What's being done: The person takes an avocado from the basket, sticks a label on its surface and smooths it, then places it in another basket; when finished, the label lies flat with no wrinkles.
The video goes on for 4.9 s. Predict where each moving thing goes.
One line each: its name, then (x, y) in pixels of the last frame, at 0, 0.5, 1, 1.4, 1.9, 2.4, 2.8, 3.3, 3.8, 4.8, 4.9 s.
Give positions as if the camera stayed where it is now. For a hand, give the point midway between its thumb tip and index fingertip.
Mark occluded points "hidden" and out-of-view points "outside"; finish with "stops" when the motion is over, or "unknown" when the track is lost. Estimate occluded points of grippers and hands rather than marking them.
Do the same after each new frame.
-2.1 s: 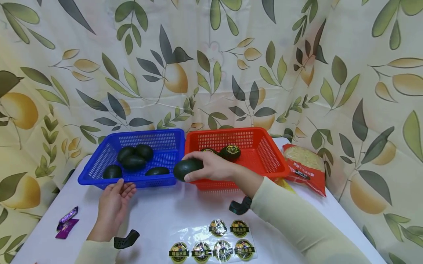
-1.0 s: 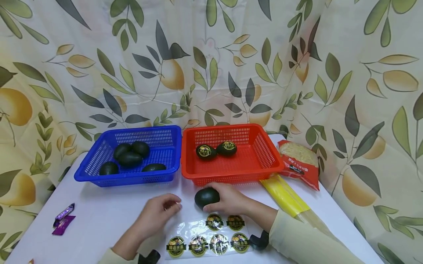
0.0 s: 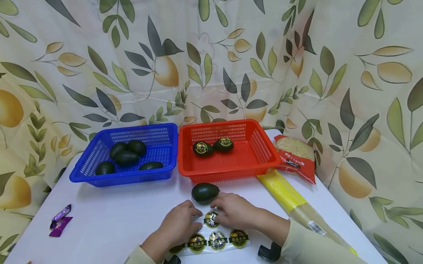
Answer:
round gold and black label: (212, 219) (212, 222) (212, 208) (206, 201) (203, 191) stops
left hand: (210, 221) (209, 220) (213, 209) (208, 203) (204, 194) (206, 195) (205, 193) (203, 190) (209, 189) (208, 194) (207, 194)
right hand: (220, 212) (225, 218) (223, 207) (219, 198) (217, 187) (214, 186) (214, 189) (214, 188) (208, 190) stops

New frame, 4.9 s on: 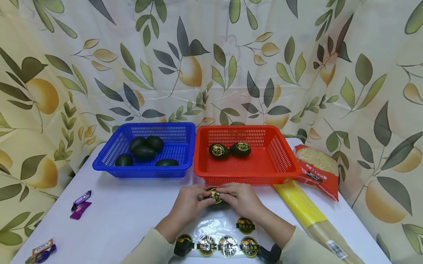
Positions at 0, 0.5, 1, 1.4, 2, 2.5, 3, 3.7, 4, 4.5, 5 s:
dark green avocado: (215, 199) (218, 198) (216, 199) (227, 194) (254, 134) (258, 140) (258, 149) (261, 146) stops
round gold and black label: (215, 195) (217, 195) (216, 199) (229, 192) (256, 130) (257, 138) (258, 140) (258, 143) stops
left hand: (221, 197) (221, 196) (211, 177) (210, 173) (210, 174) (210, 173) (210, 174) (150, 169) stops
right hand: (225, 193) (221, 197) (220, 199) (230, 193) (258, 134) (264, 140) (262, 146) (203, 135) (179, 147) (166, 155) (168, 155)

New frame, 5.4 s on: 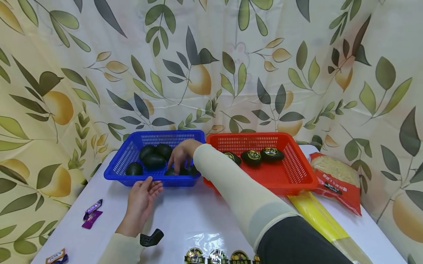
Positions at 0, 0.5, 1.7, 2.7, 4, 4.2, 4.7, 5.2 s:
dark green avocado: (177, 172) (178, 171) (207, 200) (222, 207) (222, 203) stops
round gold and black label: (258, 240) (258, 240) (258, 240) (258, 240) (257, 242) (256, 243) (259, 238) (245, 223)
left hand: (157, 177) (157, 177) (158, 178) (212, 210) (253, 242) (253, 241) (253, 242) (246, 225)
right hand: (179, 172) (180, 172) (210, 202) (225, 209) (263, 241) (265, 240) (265, 234) (254, 217)

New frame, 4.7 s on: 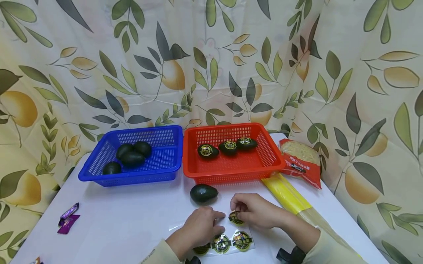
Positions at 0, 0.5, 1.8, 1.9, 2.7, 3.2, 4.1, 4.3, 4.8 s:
dark green avocado: (204, 194) (204, 194) (204, 194) (204, 194) (203, 196) (203, 195) (203, 193) (203, 196) (215, 156)
round gold and black label: (237, 218) (223, 206) (199, 194) (199, 194) (199, 194) (200, 193) (200, 194) (202, 197) (215, 153)
left hand: (233, 223) (225, 208) (201, 193) (201, 192) (208, 190) (205, 191) (203, 191) (201, 186) (198, 175)
right hand: (242, 213) (231, 200) (210, 188) (210, 188) (208, 191) (211, 189) (207, 192) (207, 195) (219, 156)

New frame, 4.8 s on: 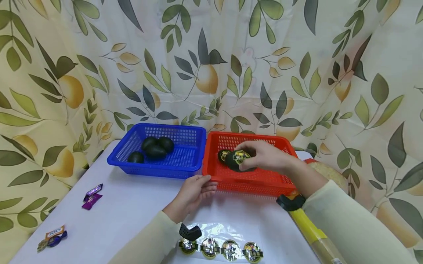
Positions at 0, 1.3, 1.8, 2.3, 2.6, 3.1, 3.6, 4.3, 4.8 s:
dark green avocado: (239, 161) (226, 169) stops
dark green avocado: (166, 144) (166, 144) (166, 144) (166, 144) (166, 144) (166, 144) (162, 146) (162, 136) (182, 175)
round gold and black label: (242, 157) (224, 167) stops
left hand: (218, 178) (218, 176) (208, 176) (172, 168) stops
right hand: (244, 161) (228, 165) (223, 155) (189, 140) (177, 136) (173, 139) (171, 145) (169, 135) (188, 176)

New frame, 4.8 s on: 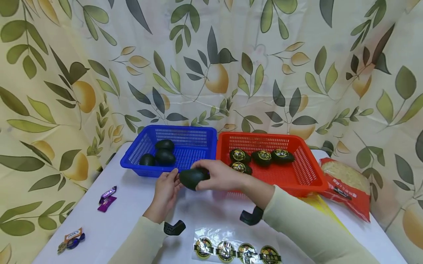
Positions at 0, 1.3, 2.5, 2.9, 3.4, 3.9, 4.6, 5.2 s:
dark green avocado: (194, 178) (207, 207) stops
round gold and black label: (204, 248) (204, 248) (201, 248) (208, 241) (208, 221) (208, 205) stops
left hand: (184, 170) (206, 236) (207, 244) (207, 244) (211, 225) (211, 207) (210, 207) (207, 206)
right hand: (200, 179) (214, 206) (209, 245) (213, 238) (214, 217) (222, 199) (220, 201) (221, 203)

